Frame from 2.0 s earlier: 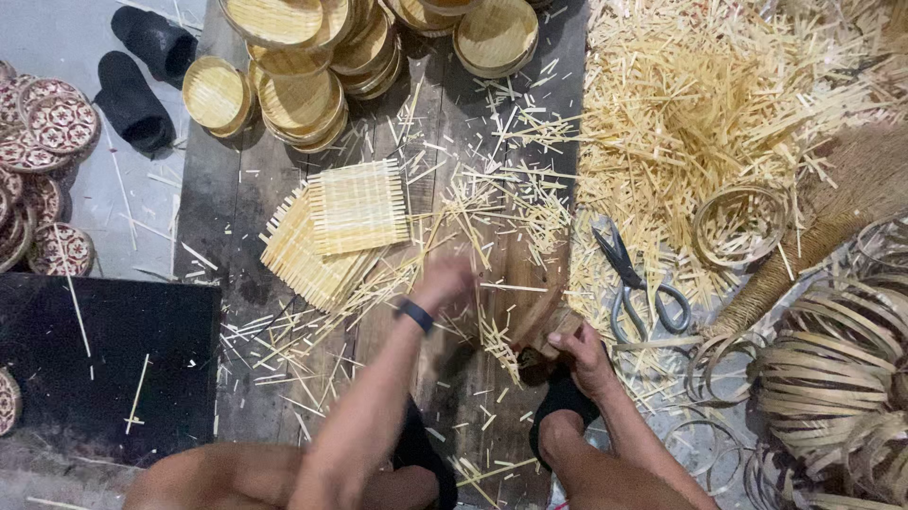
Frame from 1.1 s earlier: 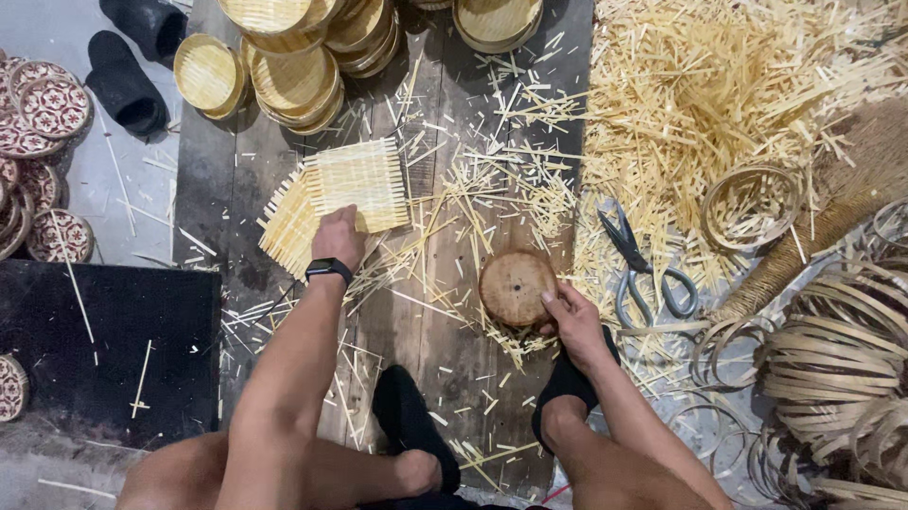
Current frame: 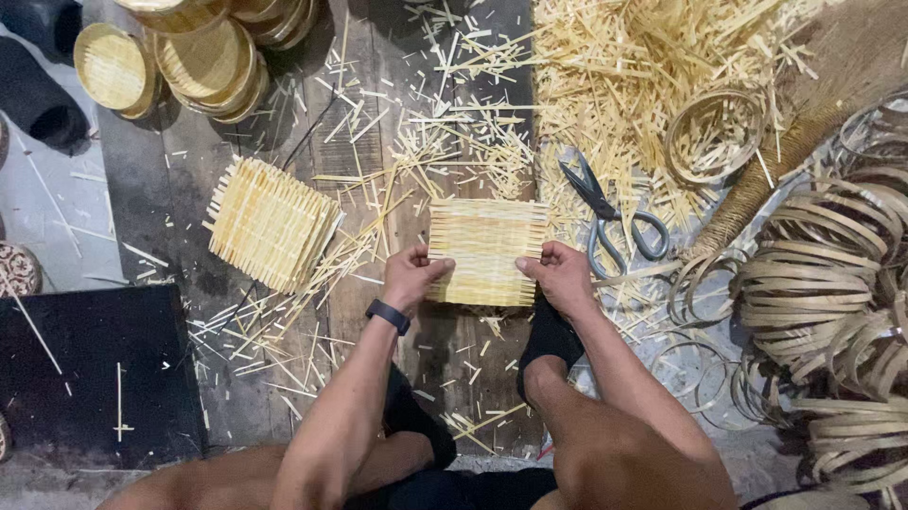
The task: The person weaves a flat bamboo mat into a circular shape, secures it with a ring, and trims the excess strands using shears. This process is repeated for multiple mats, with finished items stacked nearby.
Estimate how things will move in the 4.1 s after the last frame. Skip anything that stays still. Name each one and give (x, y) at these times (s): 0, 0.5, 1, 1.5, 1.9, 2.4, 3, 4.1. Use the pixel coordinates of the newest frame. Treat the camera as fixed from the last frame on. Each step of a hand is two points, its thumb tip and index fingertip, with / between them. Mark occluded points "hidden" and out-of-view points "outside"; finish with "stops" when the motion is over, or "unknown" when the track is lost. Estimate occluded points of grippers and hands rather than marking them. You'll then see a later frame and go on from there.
thin bamboo ring: hidden hidden (580, 273) (539, 314) (533, 335) (517, 257) (517, 293) (489, 247)
left hand: (451, 260)/(441, 251) (442, 264)/(425, 247) (521, 251)/(528, 236) (508, 246)/(523, 261) (499, 224)/(502, 280) (451, 213)/(492, 234) (464, 223)/(469, 246) (445, 233)/(438, 227)
right hand: (523, 264)/(531, 260) (584, 288)/(601, 265) (672, 244)/(651, 261) (539, 271)/(538, 257) (519, 284)/(511, 267) (528, 322)/(537, 314) (546, 220)/(559, 261) (527, 238)/(537, 231)

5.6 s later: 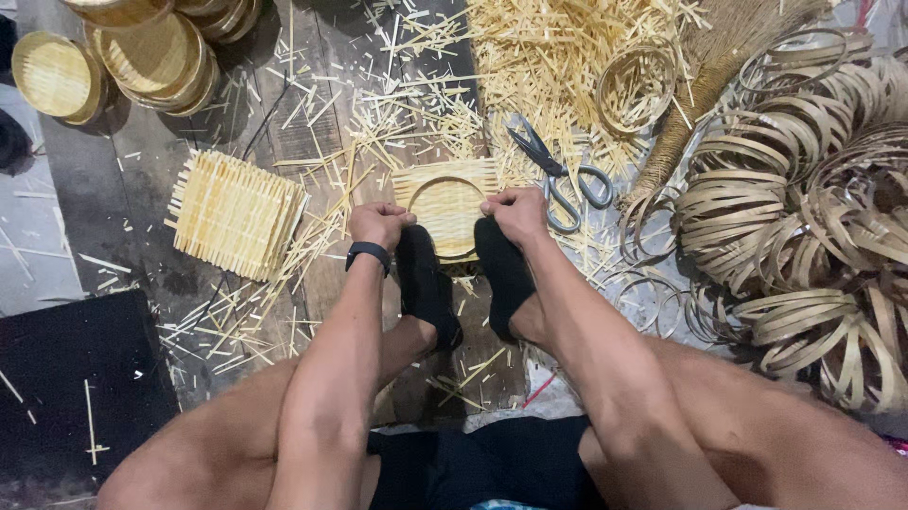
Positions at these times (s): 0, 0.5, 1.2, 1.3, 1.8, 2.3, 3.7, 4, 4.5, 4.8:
round wooden mold with handle: hidden hidden hidden hidden hidden hidden (455, 191) (440, 204) (448, 204) (454, 206)
woven bamboo mat: (447, 210) (455, 210) (459, 214) (458, 216) (452, 216) (445, 210) (463, 189) (444, 208) (452, 203) (454, 204)
thin bamboo ring: (448, 217) (452, 218) (456, 222) (454, 222) (451, 219) (445, 211) (461, 187) (443, 208) (451, 206) (452, 206)
left hand: (413, 217)/(403, 213) (454, 189)/(454, 176) (448, 179)/(448, 178) (448, 179)/(443, 180) (449, 169)/(445, 178) (419, 162)/(408, 187) (448, 202)/(467, 174) (431, 223)/(431, 211) (460, 219)/(439, 174) (469, 229)/(456, 173)
right hand: (482, 206)/(490, 199) (450, 244)/(452, 269) (461, 244)/(465, 259) (480, 204)/(493, 203) (482, 186)/(491, 194) (758, 200)/(771, 182) (718, 259)/(727, 240) (709, 271)/(703, 240) (557, 220)/(579, 184) (579, 214)/(582, 186)

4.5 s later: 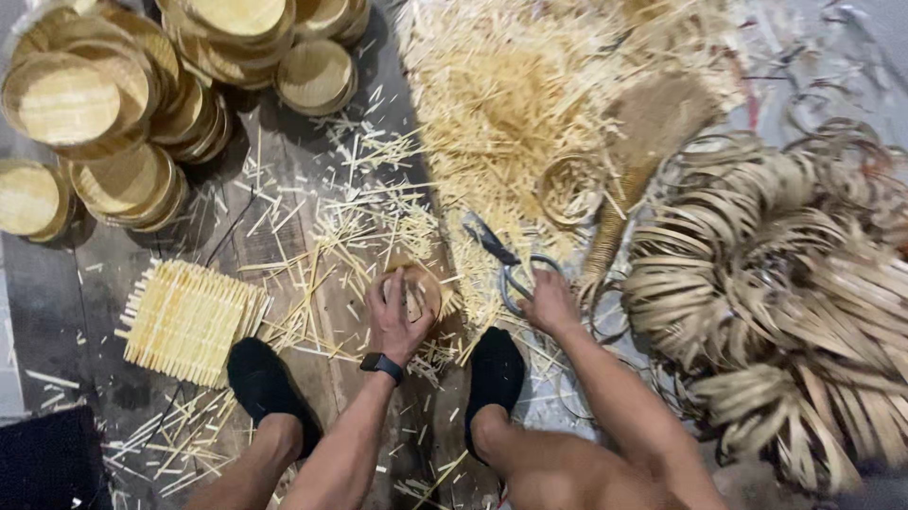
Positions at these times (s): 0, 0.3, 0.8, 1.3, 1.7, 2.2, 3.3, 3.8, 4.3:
large metal shears: (511, 261) (514, 266) (505, 304) (480, 285) (483, 284) (478, 287) (487, 288) (477, 286) (472, 283)
left hand: (424, 307)/(400, 267) (434, 316)/(417, 265) (440, 308)/(397, 282) (438, 306)/(398, 280) (434, 317)/(414, 280) (418, 324)/(420, 279) (438, 317)/(402, 280) (429, 328)/(420, 290) (423, 327)/(433, 287)
right hand: (518, 302)/(535, 268) (539, 294)/(539, 267) (508, 325)/(525, 305) (495, 308)/(518, 287) (497, 302)/(519, 281) (499, 299)/(512, 286) (496, 305)/(521, 282) (494, 303)/(512, 277) (494, 296)/(505, 278)

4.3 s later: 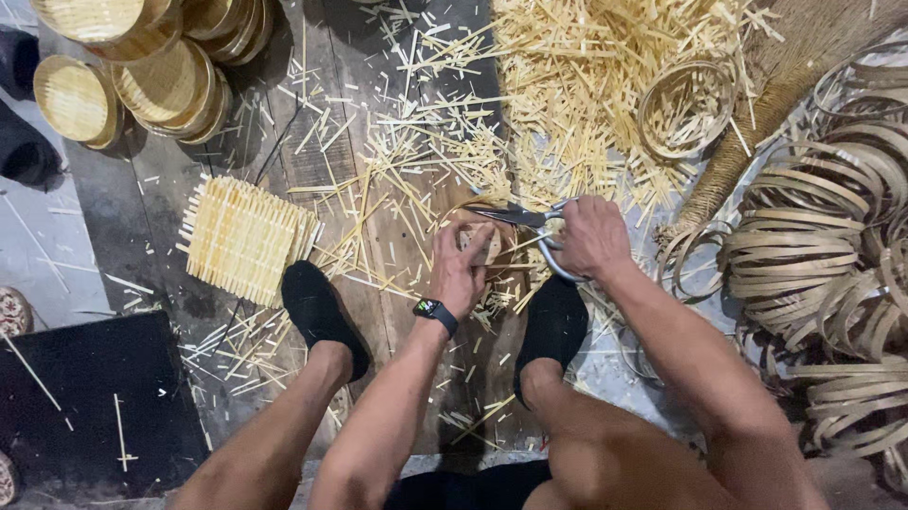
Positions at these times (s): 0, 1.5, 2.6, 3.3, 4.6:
round wooden mold with handle: (477, 244) (476, 252) (476, 254) (490, 274) (510, 262)
woven bamboo mat: (475, 241) (479, 252) (479, 254) (494, 268) (493, 242)
thin bamboo ring: (475, 242) (479, 252) (479, 254) (494, 267) (493, 245)
large metal shears: (536, 220) (583, 207) (563, 238) (591, 204) (591, 204)
left hand: (479, 265)/(493, 222) (450, 225)/(438, 221) (452, 229)/(442, 224) (478, 229)/(478, 224) (476, 229)/(478, 219)
right hand: (560, 236)/(576, 216) (583, 247)/(621, 220) (576, 256)/(588, 254) (517, 245)/(522, 243) (496, 264)/(518, 254)

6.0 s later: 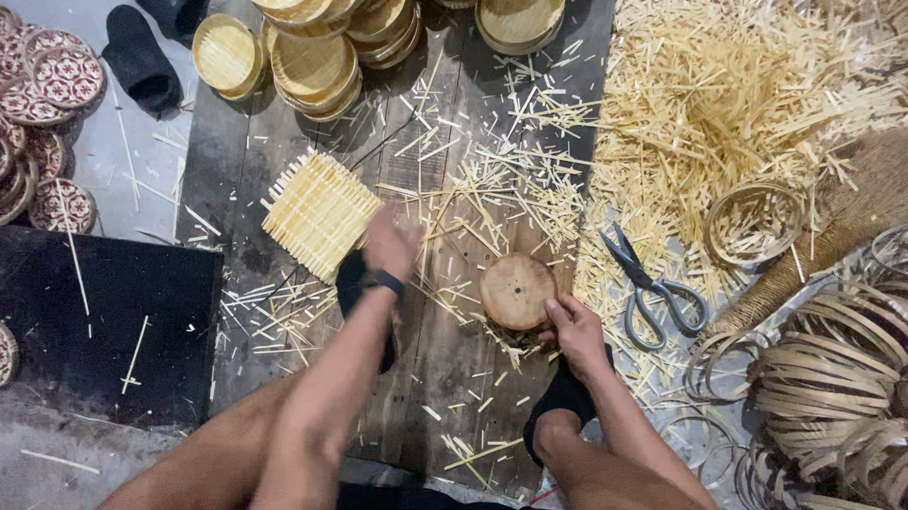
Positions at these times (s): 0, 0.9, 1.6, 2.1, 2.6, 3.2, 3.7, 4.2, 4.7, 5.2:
woven bamboo mat: (322, 214) (518, 284) (502, 287) (496, 281) (530, 308) stops
thin bamboo ring: hidden hidden hidden (719, 361) (663, 341) (597, 433) (574, 416) (540, 303) (540, 303) (536, 309)
left hand: (421, 227)/(396, 203) (509, 330)/(531, 315) (462, 290)/(453, 277) (455, 270)/(434, 252) (596, 298)/(620, 293) (590, 260)/(577, 289) (527, 234)/(525, 310) (503, 213)/(502, 241) (511, 229)/(489, 256) (513, 240)/(493, 262)
right hand: (551, 304)/(544, 306) (565, 299)/(561, 304) (579, 297)/(585, 294) (686, 367)/(691, 364) (742, 362)/(733, 336) (615, 366)/(623, 358) (546, 338)/(559, 338) (634, 257)/(593, 262) (605, 260)/(623, 298) (581, 263)/(599, 295)

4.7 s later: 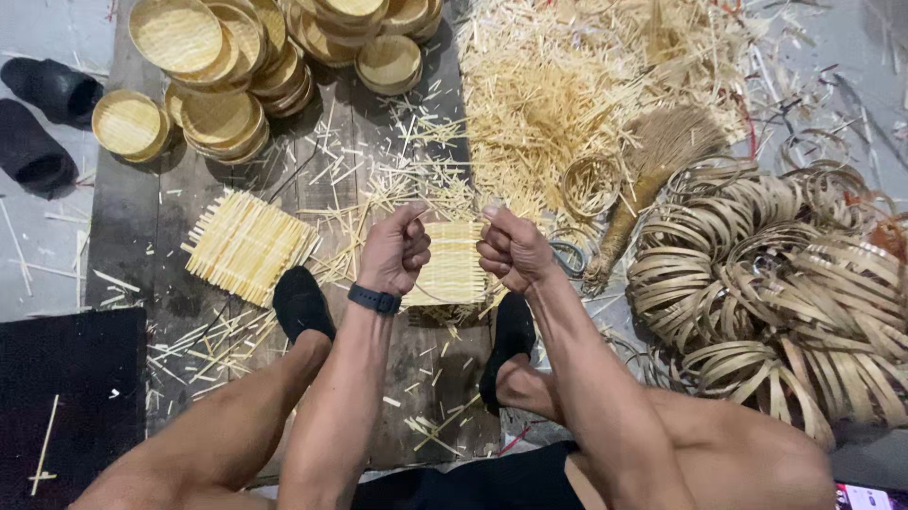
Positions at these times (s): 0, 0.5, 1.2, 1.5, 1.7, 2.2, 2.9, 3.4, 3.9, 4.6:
thin bamboo ring: (454, 255) (454, 267) (444, 281) stops
left hand: (418, 204)/(406, 229) (423, 218)/(411, 238) (398, 234)/(403, 248) (409, 268)/(405, 263) (408, 273)/(402, 268) (407, 271)/(401, 268) (411, 273)/(403, 271) (417, 263)/(414, 267) (409, 267)/(396, 264) (419, 254)/(416, 241)
right hand: (491, 206)/(512, 233) (476, 219)/(497, 242) (480, 252)/(479, 247) (473, 263)/(481, 259) (472, 268)/(480, 264) (473, 268)/(478, 265) (474, 267)/(480, 266) (470, 264)/(478, 265) (471, 264)/(479, 258) (453, 296)/(453, 306)

